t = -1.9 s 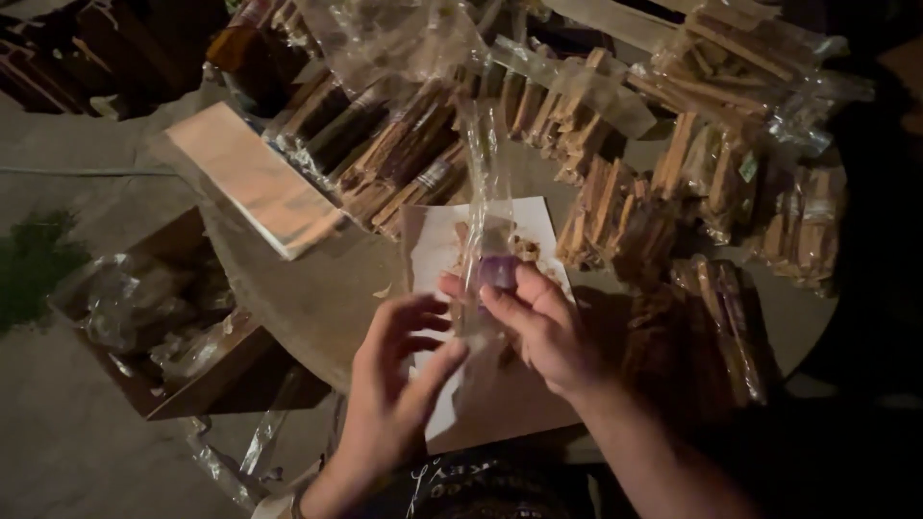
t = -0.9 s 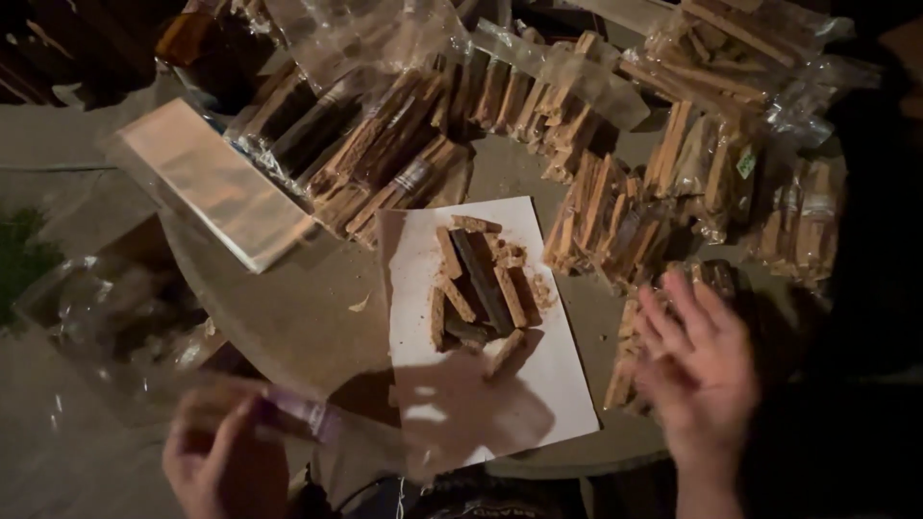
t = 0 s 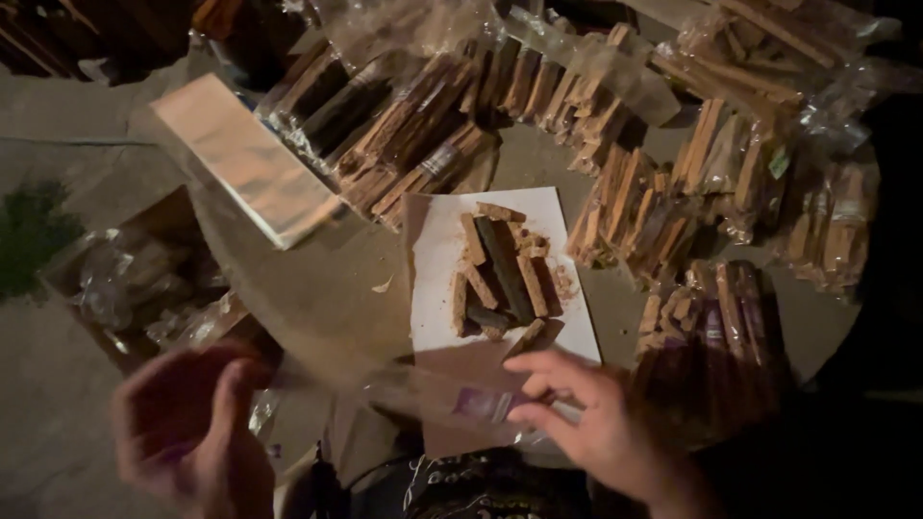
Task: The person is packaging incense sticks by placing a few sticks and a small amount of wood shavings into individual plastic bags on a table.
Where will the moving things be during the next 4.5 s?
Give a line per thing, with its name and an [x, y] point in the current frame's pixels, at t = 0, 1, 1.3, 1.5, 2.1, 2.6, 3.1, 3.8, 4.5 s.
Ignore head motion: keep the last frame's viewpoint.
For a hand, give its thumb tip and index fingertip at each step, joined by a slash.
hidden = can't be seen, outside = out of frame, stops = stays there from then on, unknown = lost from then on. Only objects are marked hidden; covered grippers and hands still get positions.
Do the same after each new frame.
crinkled clear plastic bag: [418, 394] [481, 319] [456, 328] [457, 327] [462, 317] [471, 265] [497, 228] [502, 225] [500, 239]
purple label sticker: [485, 404] [474, 345] [452, 337] [453, 333] [463, 329] [471, 276] [508, 176] [517, 175] [511, 205]
left hand: [249, 363]/[207, 354] [471, 406]/[472, 398] [462, 414]/[471, 376] [467, 409]/[474, 367] [470, 396]/[472, 352] [482, 336]/[484, 324] [499, 231]/[508, 212] [516, 220]/[524, 203] [525, 235]/[515, 248]
right hand: [516, 415]/[510, 374] [464, 386]/[471, 363] [467, 377]/[466, 357] [469, 370]/[463, 354] [487, 363]/[491, 334] [485, 309]/[496, 301] [525, 196]/[541, 151] [512, 205]/[520, 196] [527, 194]/[527, 204]

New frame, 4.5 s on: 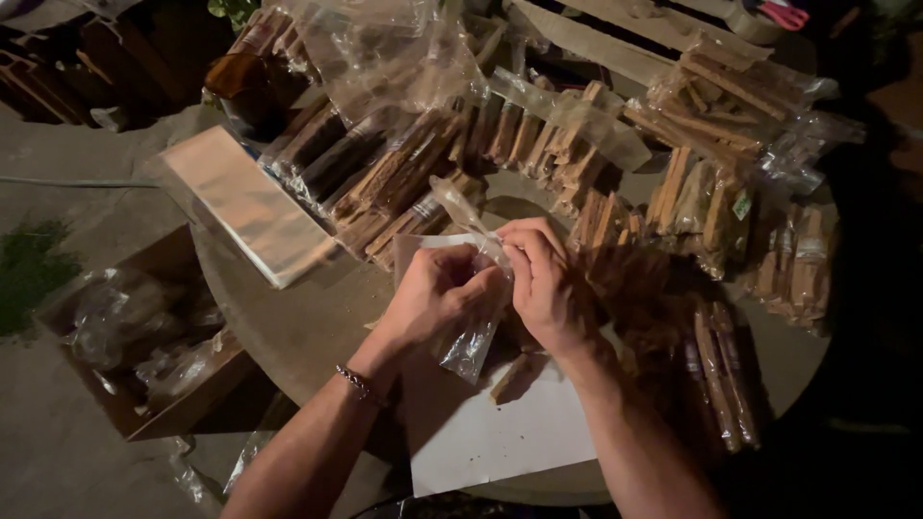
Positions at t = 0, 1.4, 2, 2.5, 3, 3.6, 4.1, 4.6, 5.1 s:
crinkled clear plastic bag: [483, 281] [482, 287] [485, 286] [488, 287] [491, 286] [495, 285] [497, 284] stops
purple label sticker: [493, 249] [494, 259] [495, 244] [501, 244] [508, 244] [515, 245] [520, 244] [527, 244] [534, 242]
left hand: [506, 278]/[498, 289] [502, 284]/[495, 293] [500, 281]/[480, 306] [503, 286]/[484, 313] [515, 290]/[491, 319] [506, 288]/[476, 317] [511, 289]/[481, 317] [508, 294]/[479, 321] [505, 298]/[472, 321]
right hand: [507, 240]/[507, 249] [499, 247]/[503, 253] [509, 246]/[520, 254] [517, 244]/[524, 253] [524, 239]/[530, 249] [530, 233]/[538, 245] [537, 229]/[543, 244] [543, 228]/[548, 240] [550, 223]/[557, 237]

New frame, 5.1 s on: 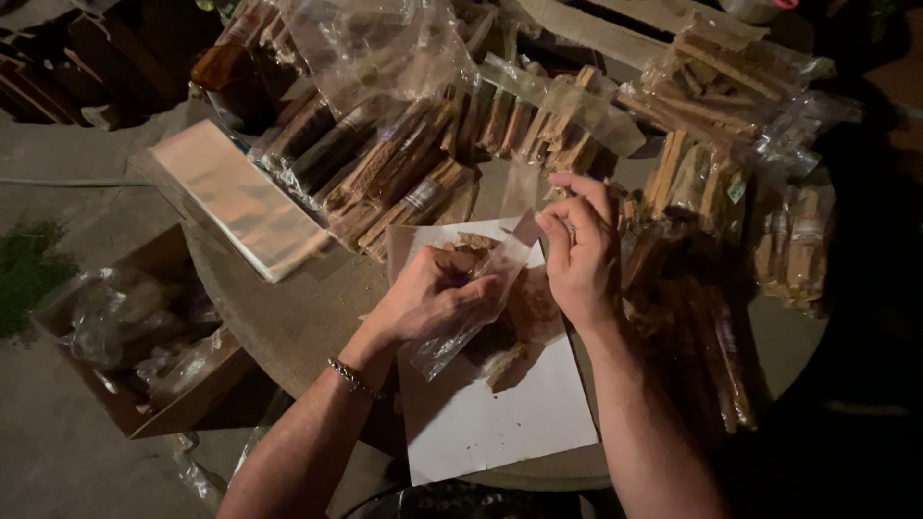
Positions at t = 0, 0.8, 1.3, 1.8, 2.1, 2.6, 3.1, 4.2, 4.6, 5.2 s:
crinkled clear plastic bag: [496, 270] [505, 270] [510, 271] [508, 272] [508, 271] [510, 271] [509, 271] [506, 279] [478, 172] hidden
purple label sticker: [526, 229] [538, 226] [543, 225] [544, 225] [547, 222] [550, 222] [553, 219] [572, 205] [580, 200] [553, 225]
left hand: [498, 287]/[465, 311] [514, 290]/[472, 317] [513, 292]/[471, 318] [498, 288]/[475, 311] [494, 288]/[472, 310] [508, 292]/[480, 318] [510, 296]/[482, 324] [511, 300]/[480, 330] [448, 269]/[455, 259] unknown
right hand: [541, 210]/[549, 224] [553, 204]/[559, 221] [560, 201]/[562, 216] [567, 200]/[568, 213] [568, 198]/[571, 211] [573, 197]/[575, 209] [581, 194]/[580, 210] [608, 188]/[598, 205] [617, 188]/[606, 202] [581, 213]/[582, 204]

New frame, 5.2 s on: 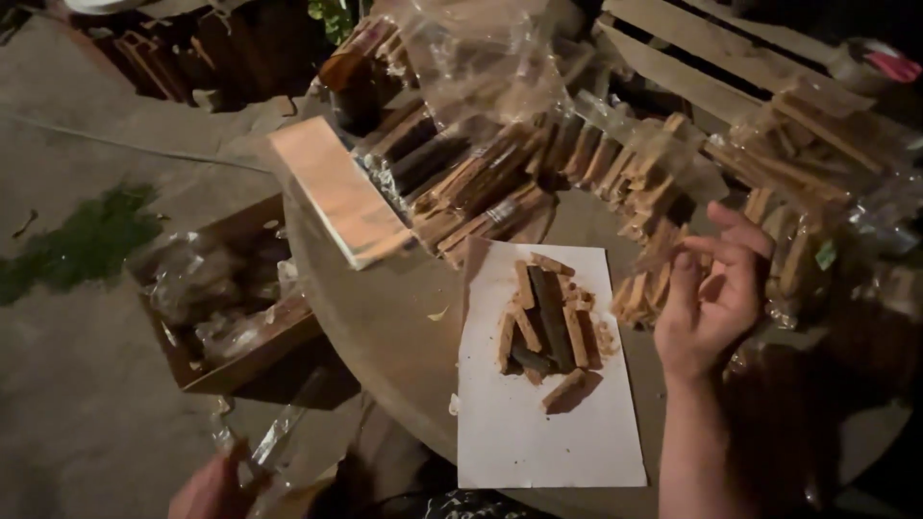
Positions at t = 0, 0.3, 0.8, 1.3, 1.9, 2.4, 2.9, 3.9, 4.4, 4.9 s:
purple label sticker: [656, 259] [689, 321] [638, 432] outside [541, 435] [509, 438] [401, 420] [408, 428] [414, 434] [414, 434]
smooth clear plastic bag: hidden [334, 200] [351, 200] [528, 403] [578, 318] [567, 337] [579, 348] [534, 437] [534, 388] [539, 406]
right hand: [690, 252]/[688, 243] [722, 307]/[719, 293] [678, 400]/[675, 387] [543, 500]/[506, 425] [566, 430]/[598, 317] [553, 426]/[606, 332] [597, 441]/[624, 350] [529, 470]/[552, 432] [651, 381]/[644, 390] [654, 424]/[652, 418]

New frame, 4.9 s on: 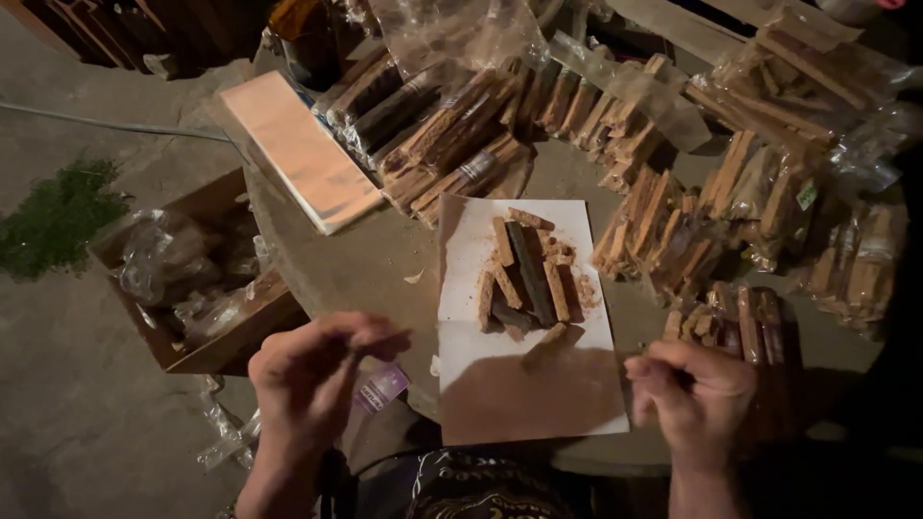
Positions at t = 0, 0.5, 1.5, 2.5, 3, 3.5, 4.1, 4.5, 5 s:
purple label sticker: [382, 388] hidden hidden [256, 361] [385, 311] [417, 293] [414, 300] [411, 300] [433, 355]
smooth clear plastic bag: [512, 353] [487, 312] [490, 283] [396, 275] [399, 287] stops
left hand: [375, 341]/[387, 337] [510, 372]/[478, 254] [358, 348]/[356, 354] [242, 369]/[201, 346] [364, 293]/[353, 251] [405, 279]/[392, 246] [403, 282]/[392, 253] [417, 358]/[424, 299] [407, 370]/[405, 260]
right hand: [629, 363]/[627, 359] [521, 318]/[524, 300] [536, 226]/[538, 228] [367, 187]/[365, 172] [460, 328]/[456, 264] [465, 434]/[464, 396] [408, 435]/[432, 356] [409, 439]/[413, 329] [406, 442]/[426, 344]

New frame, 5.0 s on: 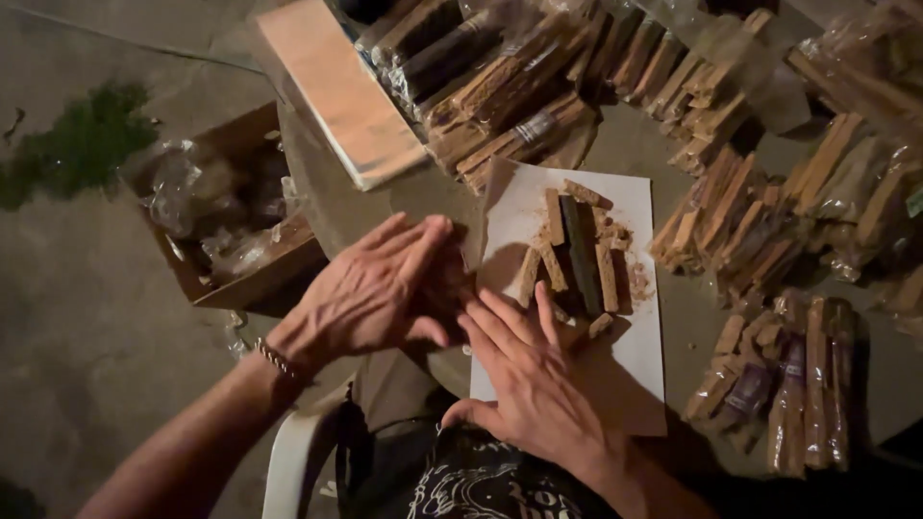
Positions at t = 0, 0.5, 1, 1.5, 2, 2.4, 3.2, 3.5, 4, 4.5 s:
purple label sticker: [475, 337] [495, 407] [518, 483] [607, 341] [621, 373] [626, 371] [614, 395] [596, 411] [607, 404] [723, 348]
smooth clear plastic bag: [454, 267] [447, 310] [532, 407] [649, 311] [720, 308] [736, 304] [718, 325] [714, 356] [716, 336] [814, 321]
left hand: [448, 352]/[453, 228] [449, 401]/[460, 289] [530, 460]/[540, 433] [605, 380]/[574, 267] [654, 312]/[628, 319] [655, 326]/[652, 339] [658, 369]/[647, 377] [641, 385]/[625, 398] [642, 384]/[629, 392] [595, 262]/[595, 282]
right hand: [439, 424]/[464, 321] [512, 418]/[496, 330] [600, 305]/[535, 275] [672, 252]/[626, 239] [806, 196]/[803, 199] [832, 169]/[824, 190] [819, 220]/[783, 236] [779, 286]/[774, 290] [813, 268]/[780, 262] outside

